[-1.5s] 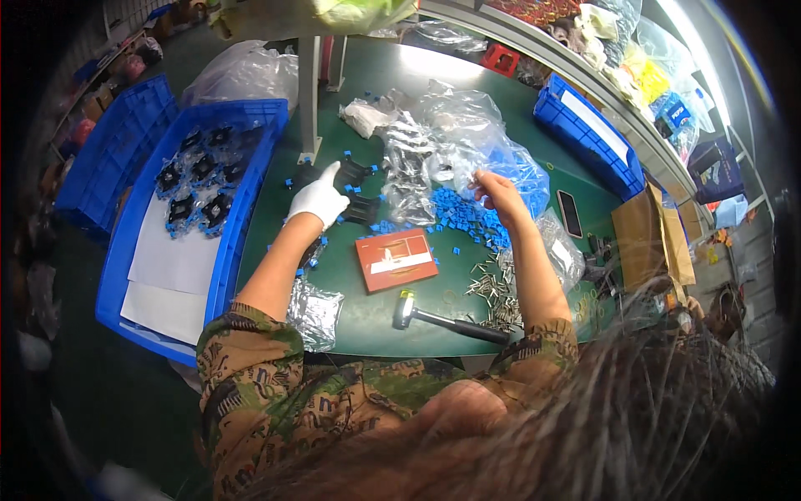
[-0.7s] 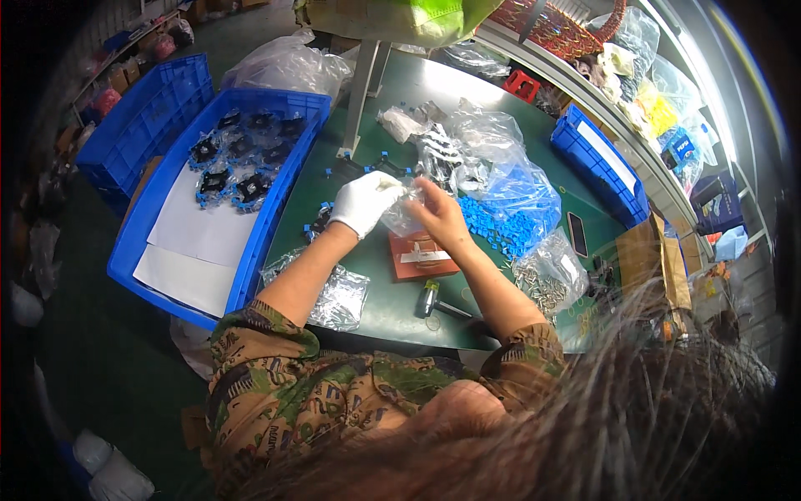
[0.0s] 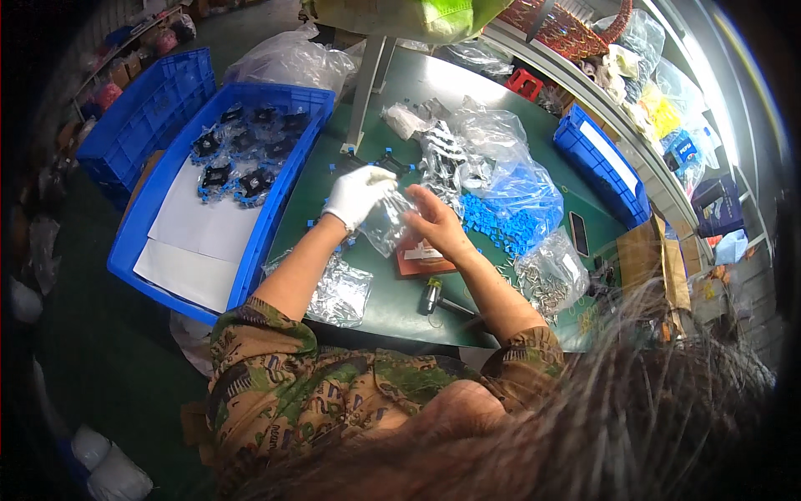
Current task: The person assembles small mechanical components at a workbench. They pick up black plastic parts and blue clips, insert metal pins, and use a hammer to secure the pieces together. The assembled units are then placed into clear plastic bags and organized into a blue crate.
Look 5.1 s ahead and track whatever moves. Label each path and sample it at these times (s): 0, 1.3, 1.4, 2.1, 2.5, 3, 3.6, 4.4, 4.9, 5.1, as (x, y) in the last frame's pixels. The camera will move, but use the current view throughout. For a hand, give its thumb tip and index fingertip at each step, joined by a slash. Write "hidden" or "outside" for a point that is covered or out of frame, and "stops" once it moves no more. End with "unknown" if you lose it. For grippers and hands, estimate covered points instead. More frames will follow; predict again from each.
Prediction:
black bracket with blue clips: hidden (394, 172) (387, 165) (337, 213) (337, 213) (347, 222) (351, 215) (342, 218) stops
black bracket with blue clips: (349, 164) (349, 164) (349, 164) (349, 164) (349, 164) (349, 164) (349, 164) (346, 169) (337, 153) (323, 164)
small clear plastic bag: (386, 222) (439, 195) (434, 191) (349, 222) (348, 223) (350, 225) (355, 219) (342, 218) stops
left hand: (392, 185)/(392, 172) (386, 174)/(390, 162) (377, 164)/(379, 148) (335, 205)/(328, 191) (330, 215)/(333, 193) (340, 218)/(343, 206) (347, 212)/(344, 206) (345, 166)/(339, 148) (332, 143)/(322, 133) (323, 157)/(316, 146)
right hand: (406, 216)/(408, 193) (466, 194)/(454, 199) (463, 192)/(450, 197) (353, 217)/(356, 201) (360, 215)/(355, 203) (359, 217)/(354, 204) (439, 188)/(436, 180) (491, 166)/(501, 154) (489, 156)/(488, 156) (481, 153)/(482, 155)

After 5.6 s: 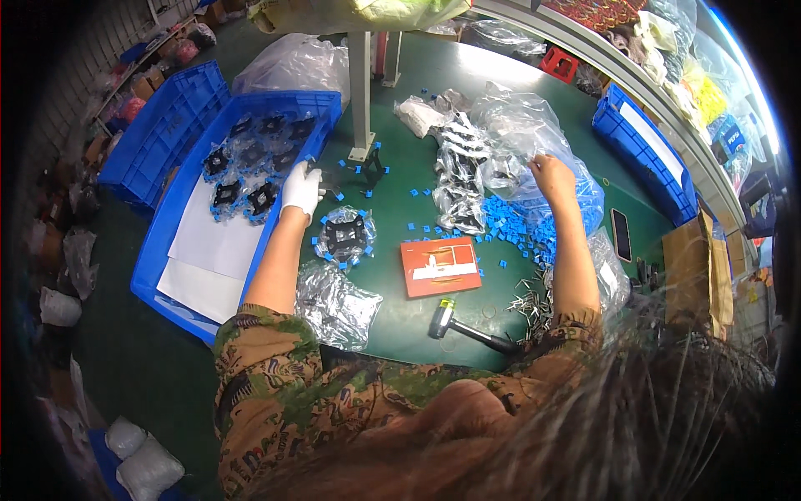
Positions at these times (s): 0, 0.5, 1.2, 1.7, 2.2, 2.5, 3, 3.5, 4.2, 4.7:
black bracket with blue clips: (320, 183) (308, 215) (320, 259) (300, 246) (352, 225) (351, 225) (350, 226) (352, 226) (359, 228) (353, 226)
small clear plastic bag: (517, 175) (422, 197) (315, 226) (345, 228) (359, 230) (357, 230) (354, 232) (353, 232) (358, 235) (352, 231)
left hand: (318, 170)/(312, 163) (286, 195)/(293, 183) (297, 247)/(308, 236) (273, 235)/(280, 236) (344, 201)/(345, 212) (344, 202)/(343, 213) (342, 202)/(341, 215) (360, 195)/(349, 210) (367, 210)/(350, 208) (382, 155)/(363, 137)
right hand: (529, 164)/(535, 166) (446, 178)/(439, 173) (338, 213)/(339, 194) (356, 217)/(356, 204) (377, 215)/(379, 196) (386, 223)/(387, 211) (380, 229)/(378, 218) (380, 232)/(377, 223) (378, 233)/(377, 223) (454, 200)/(452, 193)

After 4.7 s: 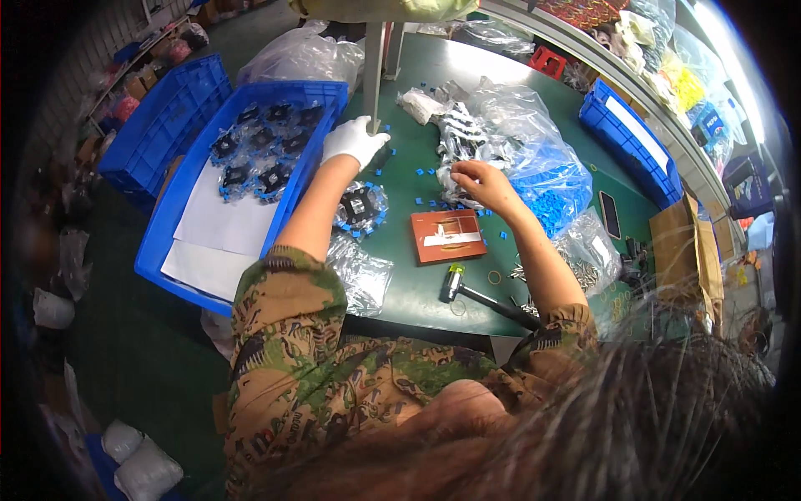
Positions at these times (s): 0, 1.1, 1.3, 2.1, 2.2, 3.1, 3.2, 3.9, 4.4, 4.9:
black bracket with blue clips: (380, 150) (345, 204) (345, 208) (342, 211) (342, 211) (326, 209) (337, 213) (333, 251) (342, 248) (342, 250)
small clear plastic bag: hidden hidden hidden (502, 155) (504, 156) (360, 205) (361, 201) (339, 182) (341, 203) (343, 204)
left hand: (387, 138)/(368, 122) (324, 198)/(330, 188) (328, 203)/(334, 193) (324, 210)/(330, 199) (324, 208)/(330, 198) (307, 198)/(315, 191) (320, 205)/(326, 199) (319, 244)/(328, 227) (339, 239)/(346, 229) (343, 248)/(349, 237)
right hand: (455, 176)/(453, 172) (520, 137)/(528, 128) (510, 136)/(526, 123) (512, 147)/(516, 145) (518, 146)/(520, 145) (383, 202)/(379, 196) (388, 197)/(384, 187) (366, 181)/(365, 174) (370, 178)/(363, 182) (357, 184)/(351, 183)

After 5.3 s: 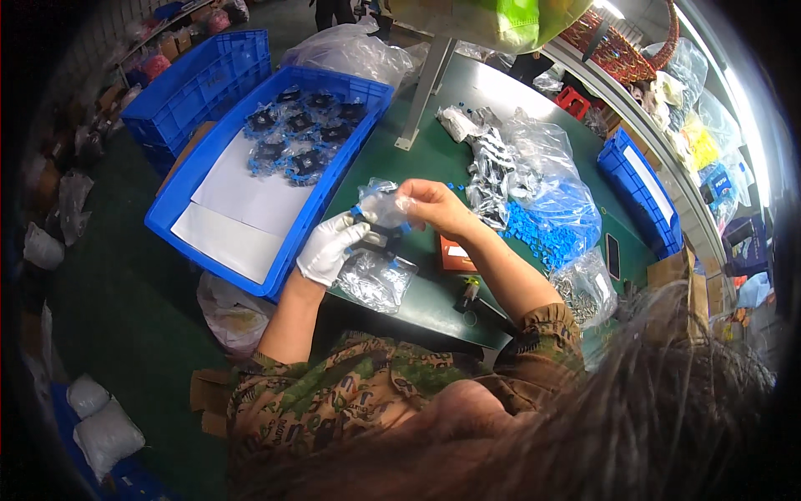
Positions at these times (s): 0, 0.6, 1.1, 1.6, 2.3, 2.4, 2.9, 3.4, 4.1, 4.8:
black bracket with blue clips: (378, 238) (359, 217) (360, 214) (378, 200) (385, 189) stops
small clear plastic bag: (384, 208) (381, 198) (381, 195) (386, 203) (389, 196) stops
left hand: (361, 230)/(373, 215) (338, 209)/(345, 201) (342, 205)/(348, 200) (364, 184)/(370, 177) (376, 170)/(366, 165) (378, 168)/(368, 161) (374, 171)/(376, 160) (373, 183)/(358, 171) (379, 196)/(365, 193) (384, 197)/(369, 197)
right hand: (397, 204)/(397, 208) (392, 203)/(383, 197) (398, 198)/(394, 182) (404, 202)/(404, 188) (411, 209)/(407, 194) (410, 209)/(406, 193) (406, 207)/(402, 187) (401, 205)/(396, 182) (400, 205)/(395, 182) (408, 201)/(401, 177)

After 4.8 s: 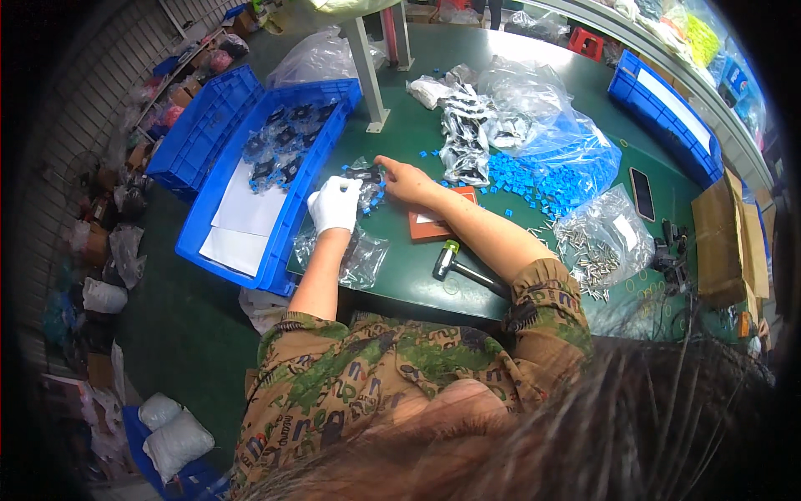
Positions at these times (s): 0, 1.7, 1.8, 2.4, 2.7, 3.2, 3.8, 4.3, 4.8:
left hand: (358, 182)/(346, 186) (343, 191)/(342, 185) (343, 191)/(342, 184) (343, 190)/(344, 182) (346, 189)/(347, 181) stops
right hand: (387, 180)/(376, 160) (382, 186)/(376, 181) (382, 186)/(376, 181) (387, 179)/(386, 175) (385, 165)/(391, 165) (382, 166)/(387, 167) (385, 172)/(395, 183) (385, 190)/(397, 198) (389, 185)/(397, 191)

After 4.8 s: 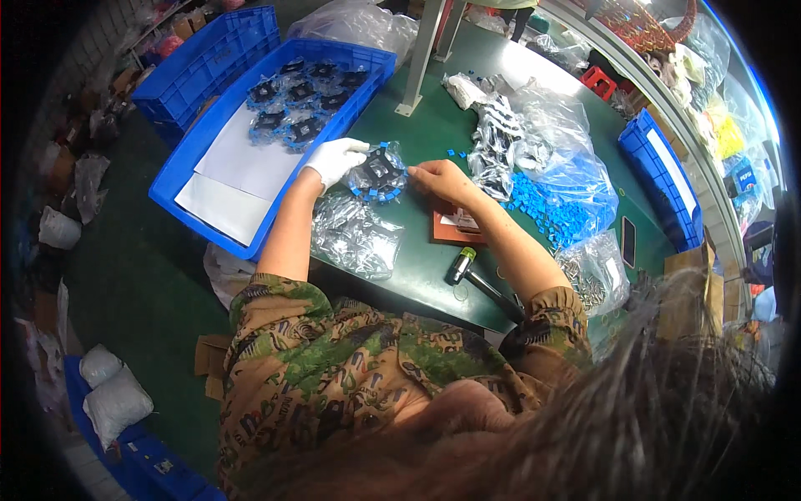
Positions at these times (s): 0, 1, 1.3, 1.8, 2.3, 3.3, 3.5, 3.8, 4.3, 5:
left hand: (362, 159)/(366, 150) (356, 155)/(362, 147) (357, 153)/(362, 146) (358, 155)/(361, 146) (364, 157)/(367, 147) (366, 159)/(369, 151) (367, 161)/(369, 154) (365, 163)/(367, 155) (372, 163)/(368, 151) (380, 176)/(379, 145)
right hand: (410, 174)/(413, 181) (399, 188)/(397, 177) (390, 184)/(389, 173) (387, 204)/(384, 194) (407, 198)/(407, 188) (407, 186)/(407, 182) (407, 188)/(407, 183) (410, 189)/(409, 184) (411, 191)/(411, 187) (493, 273)/(495, 266)

